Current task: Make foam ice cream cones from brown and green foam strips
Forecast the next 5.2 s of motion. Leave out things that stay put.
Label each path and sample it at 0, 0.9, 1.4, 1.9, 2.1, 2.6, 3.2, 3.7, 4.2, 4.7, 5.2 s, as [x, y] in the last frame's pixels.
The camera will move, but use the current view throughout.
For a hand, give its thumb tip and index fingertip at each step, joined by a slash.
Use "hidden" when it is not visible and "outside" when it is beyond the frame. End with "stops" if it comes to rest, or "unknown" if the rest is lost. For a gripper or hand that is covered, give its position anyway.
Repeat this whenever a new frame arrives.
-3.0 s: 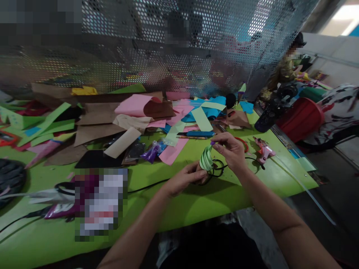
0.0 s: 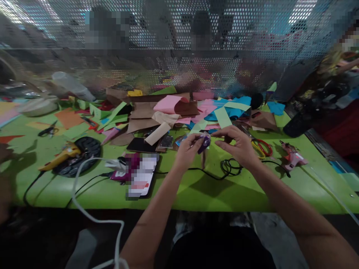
small piece of purple clay: hidden hidden hidden hidden hidden hidden [218, 142] [225, 135] hidden hidden hidden
right hand: [214, 141]/[213, 137] [213, 149]/[214, 151] [213, 148]/[211, 143] [212, 151]/[211, 147] [213, 150]/[212, 148] [212, 149]/[213, 147] [213, 146]/[216, 144] [223, 138]/[225, 136] [217, 146]/[220, 148] [220, 141]/[221, 140] [214, 147]/[215, 148]

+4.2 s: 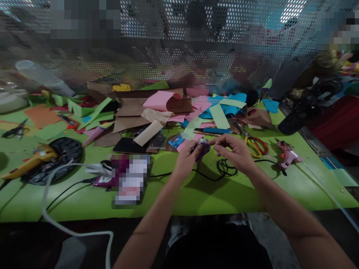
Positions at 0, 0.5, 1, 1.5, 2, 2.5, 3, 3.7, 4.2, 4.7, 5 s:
small plastic bag of purple clay: [204, 148] [202, 146] [205, 145] [206, 150] [205, 148] [206, 148] [206, 149] [206, 150] [206, 151] [206, 153] [207, 155]
left hand: [203, 145]/[204, 150] [199, 143]/[202, 139] [205, 145]/[206, 140] [207, 148]/[209, 142] [206, 148]/[208, 142] [209, 150]/[210, 142] [209, 150]/[211, 142] [205, 147]/[207, 146] [205, 147]/[206, 147] [205, 147]/[204, 148] [205, 147]/[203, 151]
right hand: [213, 146]/[217, 149] [217, 141]/[217, 140] [210, 147]/[211, 148] [217, 144]/[219, 147] [213, 145]/[212, 141] [211, 148]/[209, 147] [212, 147]/[211, 147] [210, 147]/[210, 143] [211, 147]/[212, 148] stops

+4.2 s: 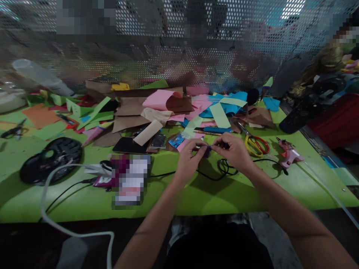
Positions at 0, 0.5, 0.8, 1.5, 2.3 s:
small plastic bag of purple clay: [206, 150] [207, 153] [208, 154] [174, 144] [174, 144]
small piece of purple clay: hidden hidden hidden [216, 142] [205, 149]
left hand: [206, 146]/[206, 147] [205, 146]/[205, 148] [206, 147]/[204, 151] [166, 134]/[160, 129] [188, 138]/[205, 139]
right hand: [212, 146]/[213, 148] [211, 146]/[212, 148] [212, 147]/[213, 150] [218, 140]/[216, 137] [206, 154]/[198, 148]

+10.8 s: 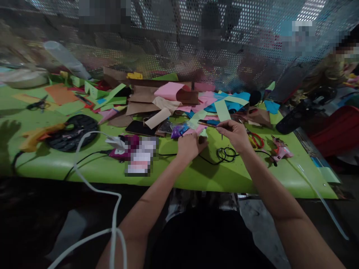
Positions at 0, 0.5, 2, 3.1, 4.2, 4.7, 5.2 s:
green and brown foam ice cream cone: [203, 136] [207, 130] [212, 128] [213, 129] stops
small piece of purple clay: [222, 134] [216, 134] stops
left hand: [208, 140]/[197, 140] [206, 137]/[201, 133] [212, 131]/[212, 135] [209, 131]/[211, 140] [211, 131]/[211, 136] [210, 130]/[210, 138] [211, 130]/[209, 139]
right hand: [216, 129]/[217, 128] [215, 135]/[215, 136] [216, 135]/[215, 136] [215, 136]/[217, 136] stops

